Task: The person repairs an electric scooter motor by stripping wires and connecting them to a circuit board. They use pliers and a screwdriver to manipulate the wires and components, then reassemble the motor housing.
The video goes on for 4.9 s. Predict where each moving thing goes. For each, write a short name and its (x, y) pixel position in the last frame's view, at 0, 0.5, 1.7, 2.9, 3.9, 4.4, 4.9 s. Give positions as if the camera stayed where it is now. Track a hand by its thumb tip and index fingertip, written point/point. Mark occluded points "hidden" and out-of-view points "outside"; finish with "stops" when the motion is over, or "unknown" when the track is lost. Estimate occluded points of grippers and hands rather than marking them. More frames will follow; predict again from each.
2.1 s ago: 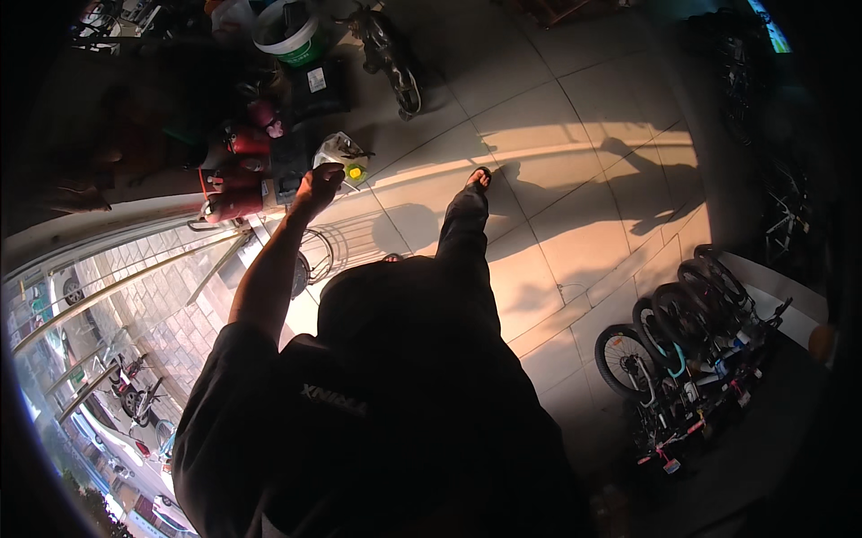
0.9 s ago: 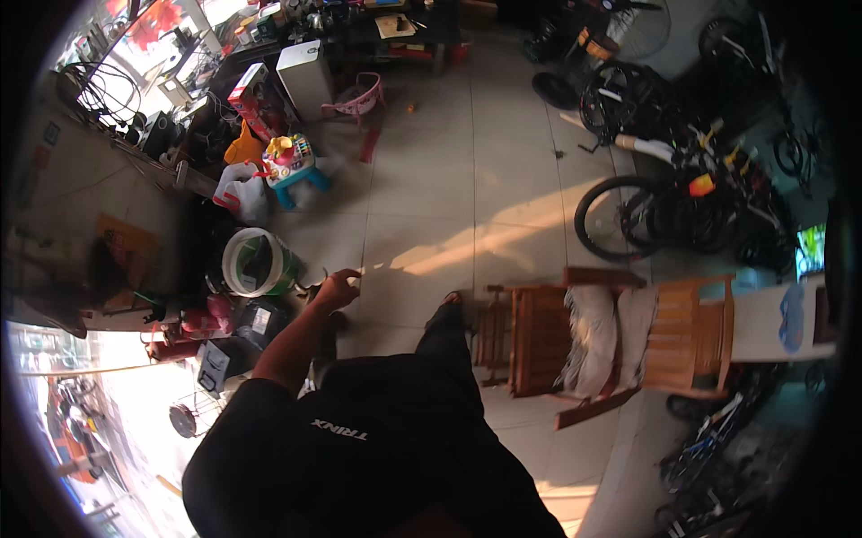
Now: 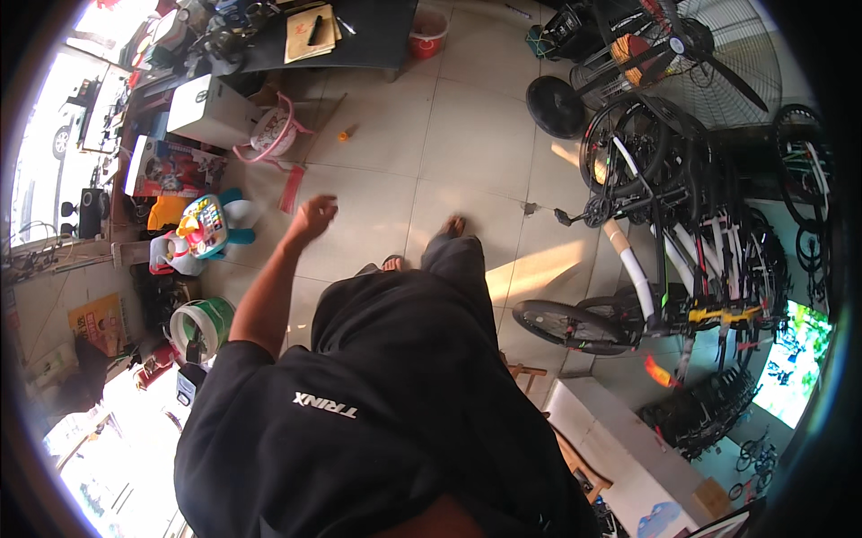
left hand: (334, 206)/(335, 199) (377, 187)/(374, 196) outside outside outside outside outside
right hand: (489, 340)/(493, 343) (556, 109)/(567, 120) outside unknown

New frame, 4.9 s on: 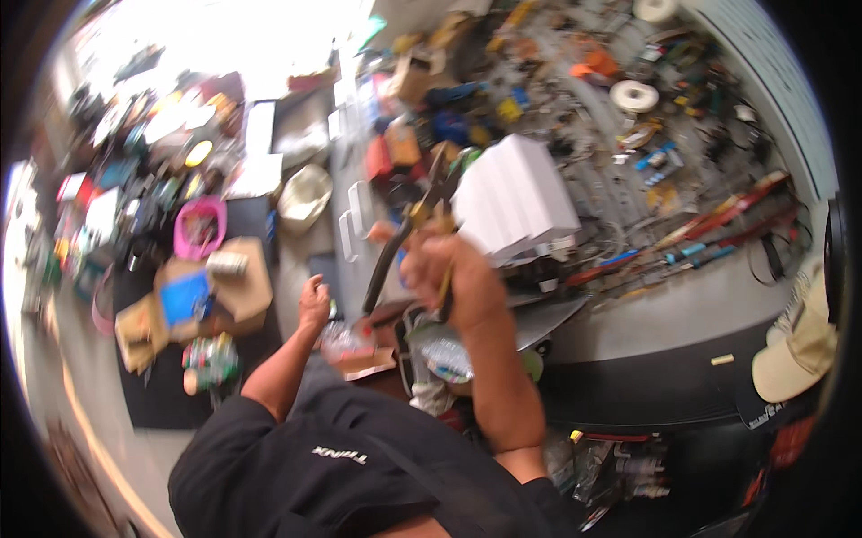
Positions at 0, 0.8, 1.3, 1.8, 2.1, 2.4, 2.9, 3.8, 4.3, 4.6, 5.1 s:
yellow and black handled pliers: (426, 215) (256, 456) (92, 481) hidden hidden hidden hidden hidden hidden hidden hidden
left hand: (323, 286)/(319, 277) (242, 502)/(241, 499) (156, 516)/(157, 513) outside (150, 525)/(156, 525) unknown
right hand: (437, 239)/(410, 244) (272, 479)/(264, 471) (106, 494)/(102, 491) unknown

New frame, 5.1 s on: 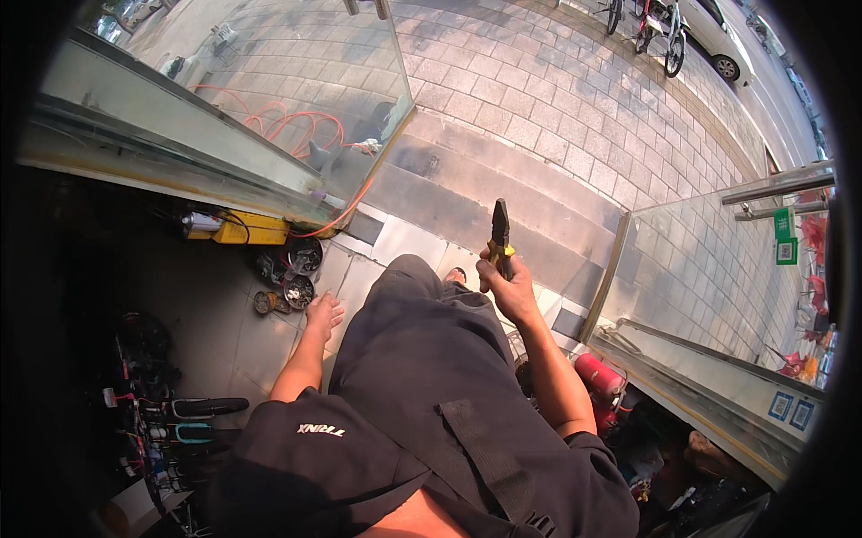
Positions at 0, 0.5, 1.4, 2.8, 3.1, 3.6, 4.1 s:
yellow and black handled pliers: (501, 249) (542, 128) (476, 33) outside outside outside hidden
left hand: (330, 295)/(332, 297) (374, 182)/(372, 185) (412, 116)/(411, 124) unknown
right hand: (480, 265)/(481, 258) (533, 129)/(526, 135) (474, 36)/(474, 45) outside (426, 8)/(429, 9) outside outside

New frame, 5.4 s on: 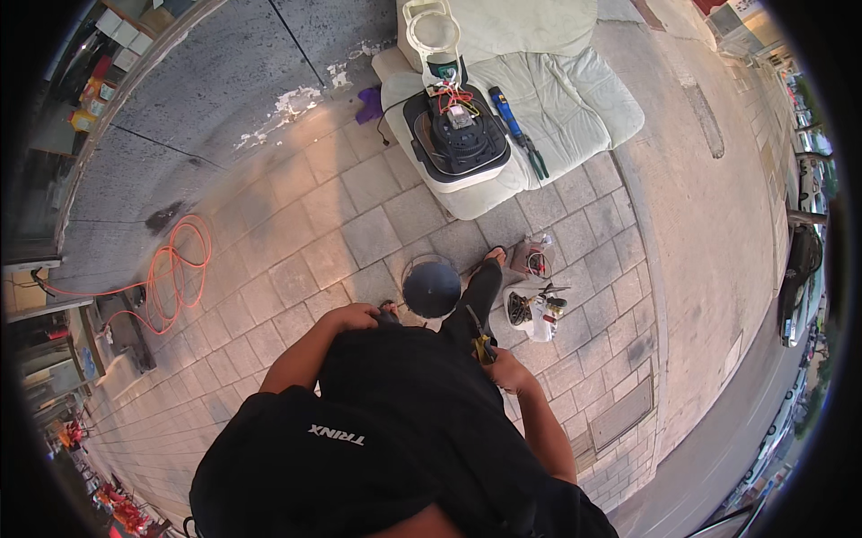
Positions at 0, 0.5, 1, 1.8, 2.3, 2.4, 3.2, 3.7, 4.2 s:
yellow and black handled pliers: (482, 347) (491, 286) (485, 247) (478, 252) (483, 254) (484, 254) (543, 330) (501, 313) (521, 296)
left hand: (377, 327)/(380, 315) (404, 268)/(411, 245) (415, 238)/(414, 223) (480, 275)/(500, 258) unknown
right hand: (477, 366)/(476, 357) (497, 306)/(489, 302) (481, 266)/(478, 261) (471, 272)/(468, 266) (472, 270)/(467, 263) (475, 268)/(470, 256) (533, 319)/(533, 320) (499, 322)/(504, 319) (511, 289)/(513, 289)

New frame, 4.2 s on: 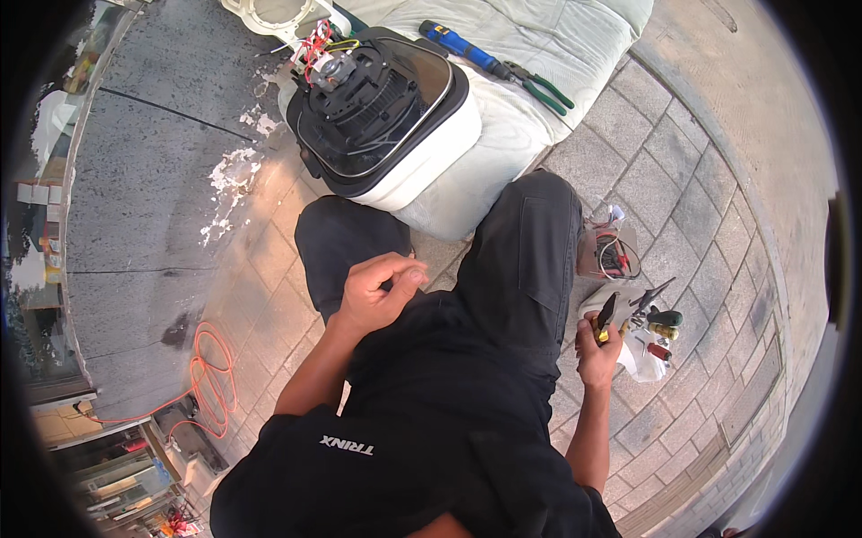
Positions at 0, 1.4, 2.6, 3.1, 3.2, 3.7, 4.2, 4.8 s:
yellow and black handled pliers: (602, 328) (501, 90) (419, 77) (418, 78) (418, 77) (425, 79) (421, 81) (418, 85)
yellow-green wire: (342, 44) (346, 41) (346, 44) (347, 43) (347, 43) (357, 44) stops
left hand: (420, 272)/(422, 267) (339, 64)/(329, 44) (341, 69)/(335, 47) (341, 69)/(336, 48) (341, 69)/(336, 49) (335, 70)/(328, 52) (337, 73)/(336, 58) (340, 72)/(340, 62)
right hand: (582, 324)/(585, 320) (498, 125)/(498, 107) (441, 104)/(420, 103) (440, 104)/(422, 105) (439, 104)/(422, 103) (438, 110)/(434, 97) (415, 105)/(433, 103) (416, 104)/(429, 104)

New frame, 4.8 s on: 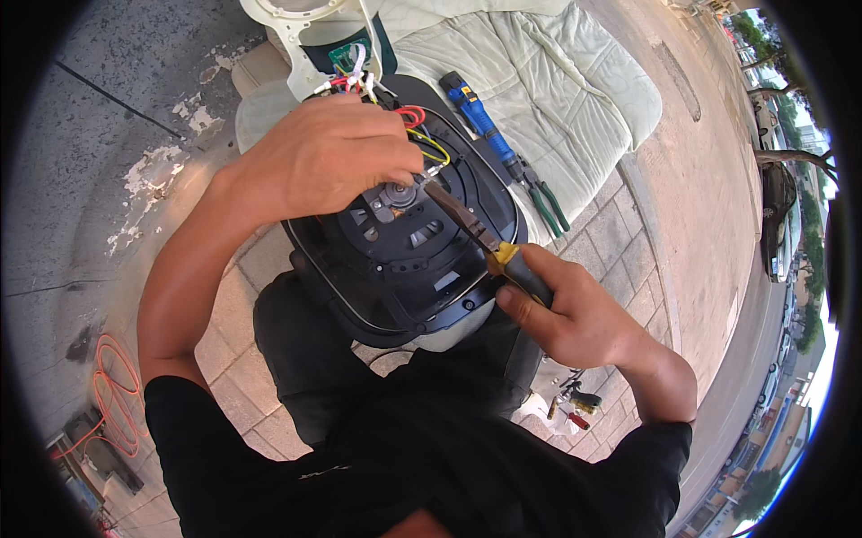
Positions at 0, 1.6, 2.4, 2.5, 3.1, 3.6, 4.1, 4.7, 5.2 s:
yellow and black handled pliers: (501, 254) (464, 224) (513, 214) (516, 204) (519, 213) stops
green handled pliers: (541, 195) (662, 119) (157, 264) (168, 248) (219, 205) (307, 157) (293, 135) (306, 133) (320, 123)
yellow-green wire: (436, 151) hidden (406, 147) (410, 136) (416, 141) (410, 141) (419, 140) (409, 146) (421, 152)
left hand: (393, 180)/(401, 166) (655, 107)/(649, 95) (154, 298)/(161, 289) (156, 286)/(176, 277) (249, 259)/(250, 235) (251, 174)/(263, 145) (233, 137)/(249, 117) (252, 123)/(267, 113) (264, 117)/(269, 117)
right hand: (507, 298)/(503, 280) (463, 271)/(463, 250) (512, 261)/(505, 247) (518, 253)/(512, 237) (523, 255)/(510, 234) (533, 254)/(515, 233) (530, 255)/(512, 226) (529, 258)/(507, 248) (534, 255)/(507, 252)

